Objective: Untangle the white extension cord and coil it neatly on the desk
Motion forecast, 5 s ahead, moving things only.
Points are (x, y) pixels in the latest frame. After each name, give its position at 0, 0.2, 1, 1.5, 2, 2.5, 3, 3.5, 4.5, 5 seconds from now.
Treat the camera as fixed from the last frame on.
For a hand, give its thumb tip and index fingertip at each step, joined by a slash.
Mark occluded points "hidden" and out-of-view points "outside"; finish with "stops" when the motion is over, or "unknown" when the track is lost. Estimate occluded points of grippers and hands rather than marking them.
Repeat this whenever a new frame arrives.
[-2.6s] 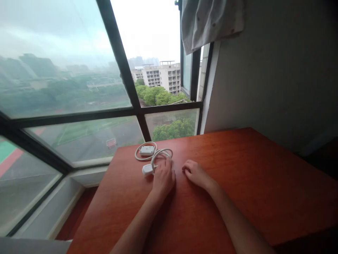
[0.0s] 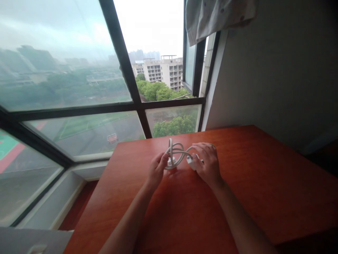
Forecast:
white extension cord: (180, 154) (182, 153) (189, 153) (190, 153) (192, 153) (189, 156) (201, 160) (198, 163) (195, 163) (193, 161)
left hand: (168, 155)/(172, 159) (165, 154)/(170, 159) (178, 161)/(182, 160) (179, 163)/(184, 160) (177, 160)/(181, 159) (172, 159)/(176, 156) (182, 178)/(186, 175) (177, 170)/(173, 166) (177, 163)/(178, 162) (174, 163)/(172, 161)
right hand: (196, 155)/(192, 148) (188, 162)/(184, 156) (180, 164)/(179, 165) (182, 163)/(181, 164) (185, 161)/(185, 162) (196, 153)/(196, 157) (206, 137)/(207, 141) (190, 137)/(188, 137) (188, 147)/(190, 147) (191, 149)/(193, 149)

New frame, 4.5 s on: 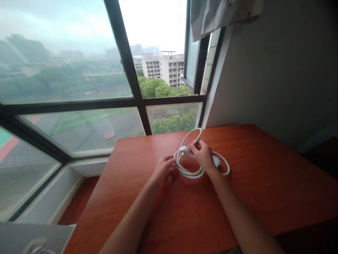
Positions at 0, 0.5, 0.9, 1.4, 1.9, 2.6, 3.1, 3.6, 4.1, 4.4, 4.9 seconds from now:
white extension cord: (196, 159) (194, 157) (191, 159) (188, 161) (187, 161) (189, 160) (189, 157) (188, 157) (186, 158) stops
left hand: (179, 160)/(179, 159) (176, 159)/(173, 157) (166, 157)/(166, 156) (163, 158)/(161, 155) (169, 163)/(169, 162) (175, 177)/(175, 183) (175, 178)/(182, 184) (182, 175)/(186, 176) (161, 156)/(159, 163) (163, 160)/(158, 167) (178, 180)/(182, 164)
right hand: (190, 144)/(191, 144) (193, 146)/(194, 146) (209, 141)/(206, 140) (212, 146)/(209, 144) (192, 156)/(190, 150) (195, 161)/(193, 155) (186, 172)/(180, 168) (188, 171)/(179, 172) (190, 169)/(189, 171) (192, 171)/(189, 174) (194, 176)/(188, 175)

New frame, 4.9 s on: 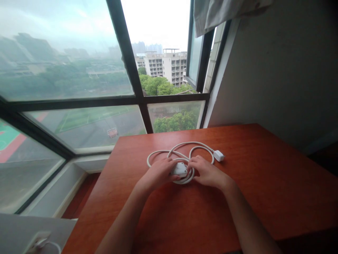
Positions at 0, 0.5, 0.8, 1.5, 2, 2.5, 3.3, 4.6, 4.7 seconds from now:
white extension cord: (186, 158) (183, 157) (182, 156) (183, 157) (182, 156) (182, 156) (182, 154) (178, 166) (178, 167)
left hand: (178, 179)/(182, 163) (154, 170)/(156, 165) (152, 171)/(159, 166) (155, 173)/(157, 158) (155, 160)/(159, 153) (168, 161)/(169, 156) (171, 161)/(175, 158) (175, 166)/(180, 155) (178, 168)/(183, 159)
right hand: (194, 176)/(188, 174) (191, 171)/(187, 169) (194, 162)/(191, 163) (198, 161)/(194, 161) (195, 165)/(193, 166) (200, 159)/(196, 159) (208, 144)/(206, 137) (184, 179)/(177, 162) (184, 181)/(177, 163)

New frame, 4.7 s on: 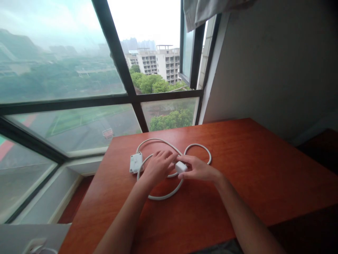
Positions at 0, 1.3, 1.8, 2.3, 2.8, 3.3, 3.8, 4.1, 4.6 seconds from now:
white extension cord: (173, 165) (177, 162) (177, 161) (179, 165) (177, 168) (173, 167) (177, 166) (179, 161) (182, 159)
left hand: (173, 165)/(178, 157) (177, 171)/(181, 170) (178, 171)/(182, 171) (170, 166)/(177, 164) (167, 160)/(173, 156) (161, 156)/(170, 152) (151, 155)/(161, 148) (150, 155)/(159, 147) (148, 153)/(158, 145)
right hand: (180, 178)/(172, 161) (210, 141)/(207, 140) (209, 141)/(206, 143) (216, 174)/(214, 177) (181, 172)/(180, 167) (193, 162)/(188, 159) (210, 153)/(206, 155) (225, 123)/(216, 120) (227, 130)/(224, 125)

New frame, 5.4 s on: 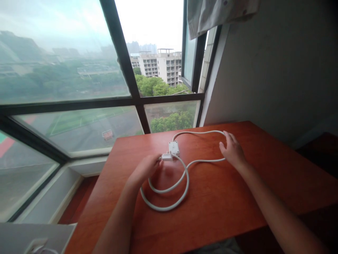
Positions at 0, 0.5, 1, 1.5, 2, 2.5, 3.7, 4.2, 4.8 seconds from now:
white extension cord: (186, 165) (187, 165) (186, 165) (185, 164) (186, 165) (184, 163) (179, 161) stops
left hand: (160, 162)/(162, 163) (168, 165)/(170, 167) (168, 164)/(172, 164) (167, 159)/(174, 154) (167, 164)/(172, 163) (158, 152)/(161, 153) (154, 147)/(159, 150) (170, 161)/(167, 149) (172, 160)/(171, 162)
right hand: (221, 143)/(223, 131) (206, 136)/(208, 130) (173, 153)/(172, 144) (198, 155)/(190, 151) (196, 150)/(194, 143) (188, 163)/(189, 169) (180, 156)/(180, 159) (181, 173)/(183, 174) (182, 175)/(181, 179)

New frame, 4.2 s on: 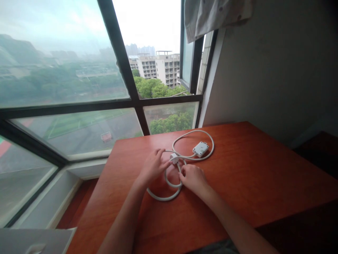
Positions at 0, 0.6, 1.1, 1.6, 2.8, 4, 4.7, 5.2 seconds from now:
white extension cord: (181, 161) (181, 162) (182, 162) (182, 162) (182, 162) (194, 163) (184, 163) (180, 164)
left hand: (170, 162)/(167, 150) (172, 161)/(171, 163) (172, 157)/(173, 161) (171, 156)/(170, 161) (175, 158)/(173, 160) (168, 158)/(169, 159) (154, 157)/(156, 157) (170, 165)/(170, 171)
right hand: (181, 174)/(182, 175) (182, 176)/(181, 180) (191, 178)/(192, 182) (181, 180)/(183, 183) (195, 168)/(191, 170) (250, 159)/(247, 164) (225, 155)/(223, 159) (181, 177)/(183, 182)

